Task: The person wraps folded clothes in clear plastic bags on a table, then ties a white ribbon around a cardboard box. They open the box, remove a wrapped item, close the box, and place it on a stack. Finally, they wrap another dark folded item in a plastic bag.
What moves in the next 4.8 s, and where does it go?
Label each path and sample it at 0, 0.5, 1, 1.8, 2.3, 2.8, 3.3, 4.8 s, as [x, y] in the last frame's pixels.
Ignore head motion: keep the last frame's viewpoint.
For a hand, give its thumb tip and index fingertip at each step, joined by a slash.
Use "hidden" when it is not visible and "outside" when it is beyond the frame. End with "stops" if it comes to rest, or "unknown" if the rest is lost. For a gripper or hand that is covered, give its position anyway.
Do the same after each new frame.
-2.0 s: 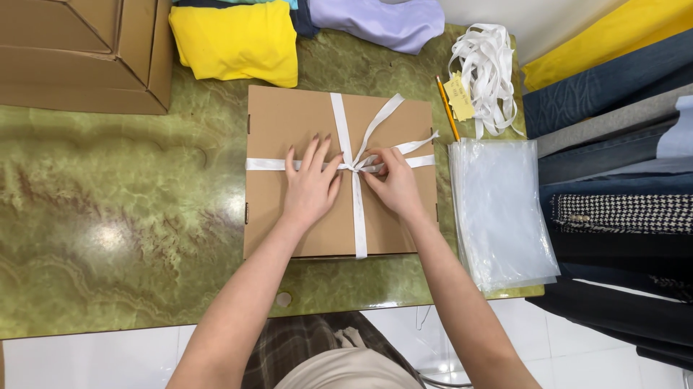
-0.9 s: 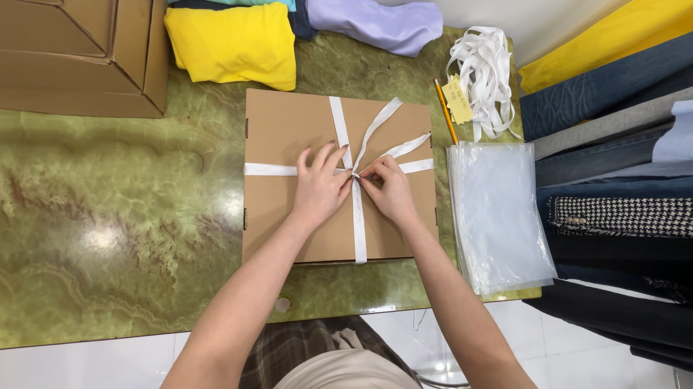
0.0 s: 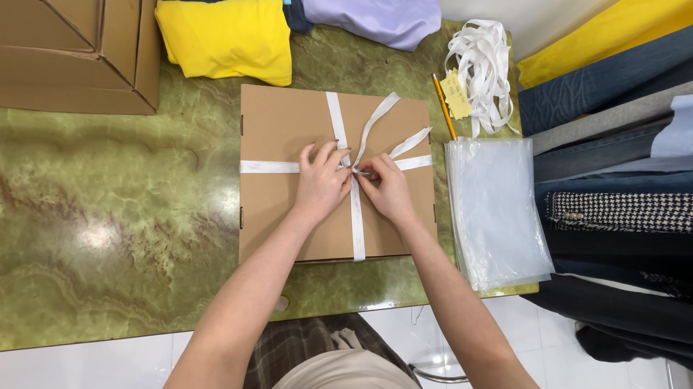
left hand: [346, 174]/[347, 172] [343, 172]/[344, 173] [341, 170]/[342, 169] [343, 177]/[339, 167] [343, 179]/[339, 170] [342, 179]/[337, 171] [339, 180]/[335, 174] [334, 179]/[333, 175]
right hand: [359, 178]/[361, 169] [357, 182]/[359, 178] [356, 188]/[354, 184] [355, 182]/[354, 172] [357, 182]/[357, 175] [356, 182]/[356, 176] [355, 183]/[355, 177] [349, 179]/[347, 174]

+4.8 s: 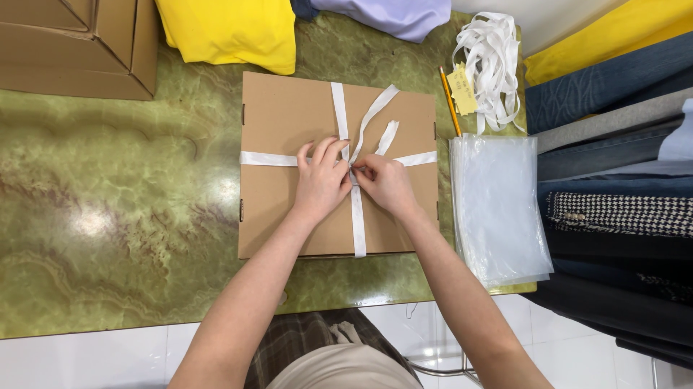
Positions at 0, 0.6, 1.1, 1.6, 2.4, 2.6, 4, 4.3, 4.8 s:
white ribbon: [352, 169] [353, 168] [354, 166] [358, 163] [358, 163] [358, 163] [376, 169] [372, 167] [373, 162]
right hand: [358, 175]/[356, 169] [360, 171]/[359, 168] [362, 169]/[360, 166] [366, 170]/[365, 166] [366, 169]/[365, 166] [366, 169]/[365, 166] [392, 173]/[391, 167] [382, 175]/[380, 160] [385, 166]/[382, 160]

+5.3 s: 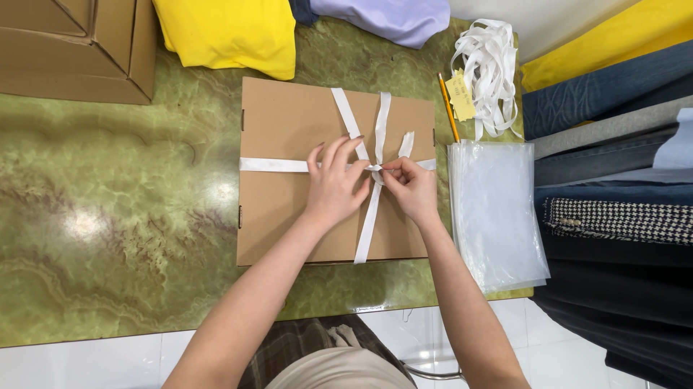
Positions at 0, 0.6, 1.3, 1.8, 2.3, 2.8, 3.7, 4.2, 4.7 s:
white ribbon: [375, 169] [375, 170] [363, 176] [361, 175] [355, 175] [356, 174] [358, 176] [342, 178] [344, 183]
left hand: [366, 179]/[366, 164] [365, 172]/[365, 174] [356, 175]/[356, 179] [351, 175]/[350, 181] [348, 177]/[346, 181] [344, 178]/[344, 182] [348, 186]/[343, 181] [337, 209]/[332, 205] [333, 224]/[327, 222]
right hand: [385, 174]/[383, 169] [383, 177]/[380, 170] [374, 179]/[366, 172] [378, 171]/[372, 166] [368, 180]/[358, 171] [370, 176]/[365, 169] [372, 180]/[372, 171] [353, 185]/[350, 160] [360, 173]/[357, 169]

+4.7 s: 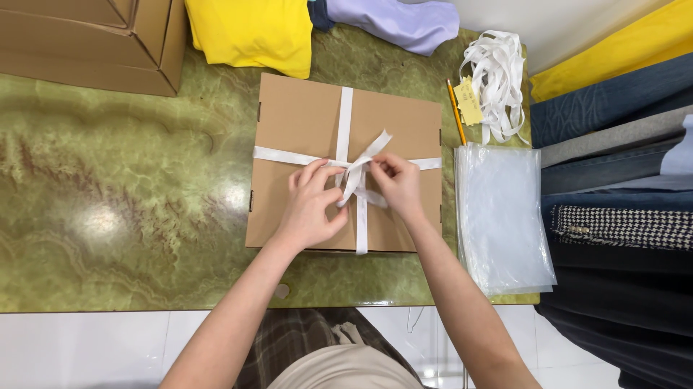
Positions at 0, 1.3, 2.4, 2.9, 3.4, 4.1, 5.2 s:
white ribbon: [355, 173] [359, 168] [365, 177] [369, 179] [369, 178] [369, 176] [354, 157]
left hand: [344, 210]/[337, 207] [344, 154]/[317, 143] [343, 120]/[341, 126] [343, 145]/[317, 130] [358, 111]/[359, 112] [390, 104]/[367, 91] [335, 169]/[332, 176]
right hand: [371, 165]/[368, 161] [364, 203]/[369, 198] [401, 220]/[397, 211] [418, 254]/[404, 241] [427, 299]/[418, 297] [431, 300]/[423, 301] [377, 158]/[377, 160]

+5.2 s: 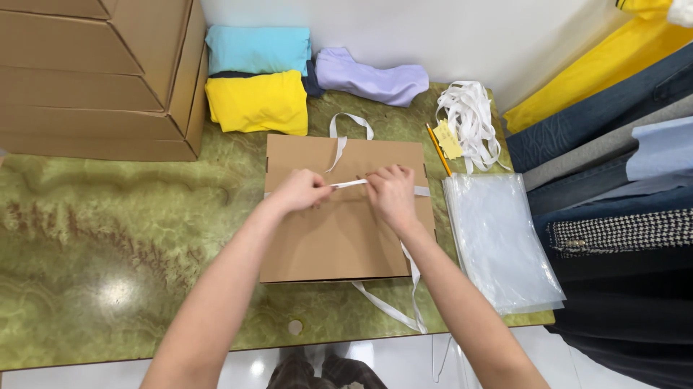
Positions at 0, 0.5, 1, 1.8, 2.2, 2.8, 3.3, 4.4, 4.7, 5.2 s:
white ribbon: [346, 184] [347, 155] [350, 121] [340, 73] [356, 81] [362, 35] [400, 58] [414, 12] outside outside
left hand: [330, 193]/[328, 201] [334, 158]/[336, 168] [297, 126]/[298, 147] [268, 78]/[274, 107] [308, 121]/[306, 144] [308, 50]/[308, 94] [310, 113]/[308, 135] [333, 14]/[337, 44] [304, 61]/[306, 88] outside
right hand: [367, 183]/[367, 185] [364, 165]/[361, 165] [403, 129]/[394, 134] [406, 96]/[400, 110] [413, 51]/[411, 72] [422, 37]/[423, 60] outside/[513, 14] [490, 28]/[503, 51] outside outside

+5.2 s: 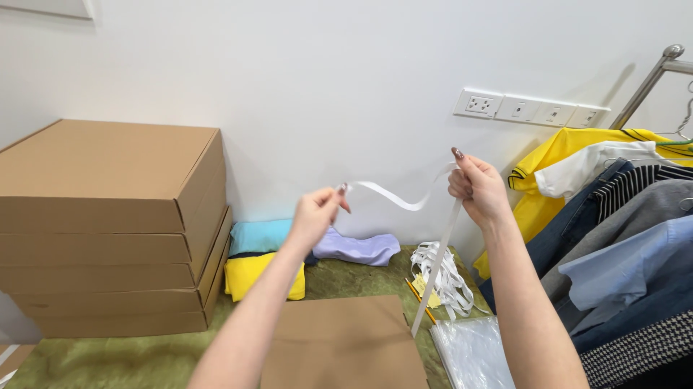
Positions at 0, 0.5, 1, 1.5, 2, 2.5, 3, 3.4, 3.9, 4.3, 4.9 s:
white ribbon: [409, 205] [438, 188] [456, 219] [434, 247] [409, 268] [409, 245] [392, 241] [373, 253] [377, 279] [404, 281] [435, 274]
left hand: [344, 192]/[349, 205] [447, 261]/[424, 223] [422, 283]/[404, 295] [368, 252]/[352, 271] [366, 263]/[349, 276] [390, 234]/[364, 250] [364, 217]/[339, 232] [368, 224]/[350, 241] [402, 237]/[381, 257] [394, 302]/[392, 272] [389, 287]/[390, 302]
right hand: [457, 152]/[464, 177] [464, 126]/[468, 151] [526, 134]/[531, 156] [525, 228]/[534, 237] [503, 266]/[505, 260] [511, 261]/[506, 275] [501, 274]/[499, 284] [439, 294]/[441, 296] [357, 276]/[360, 286] [397, 239]/[409, 272] [472, 225]/[473, 252]

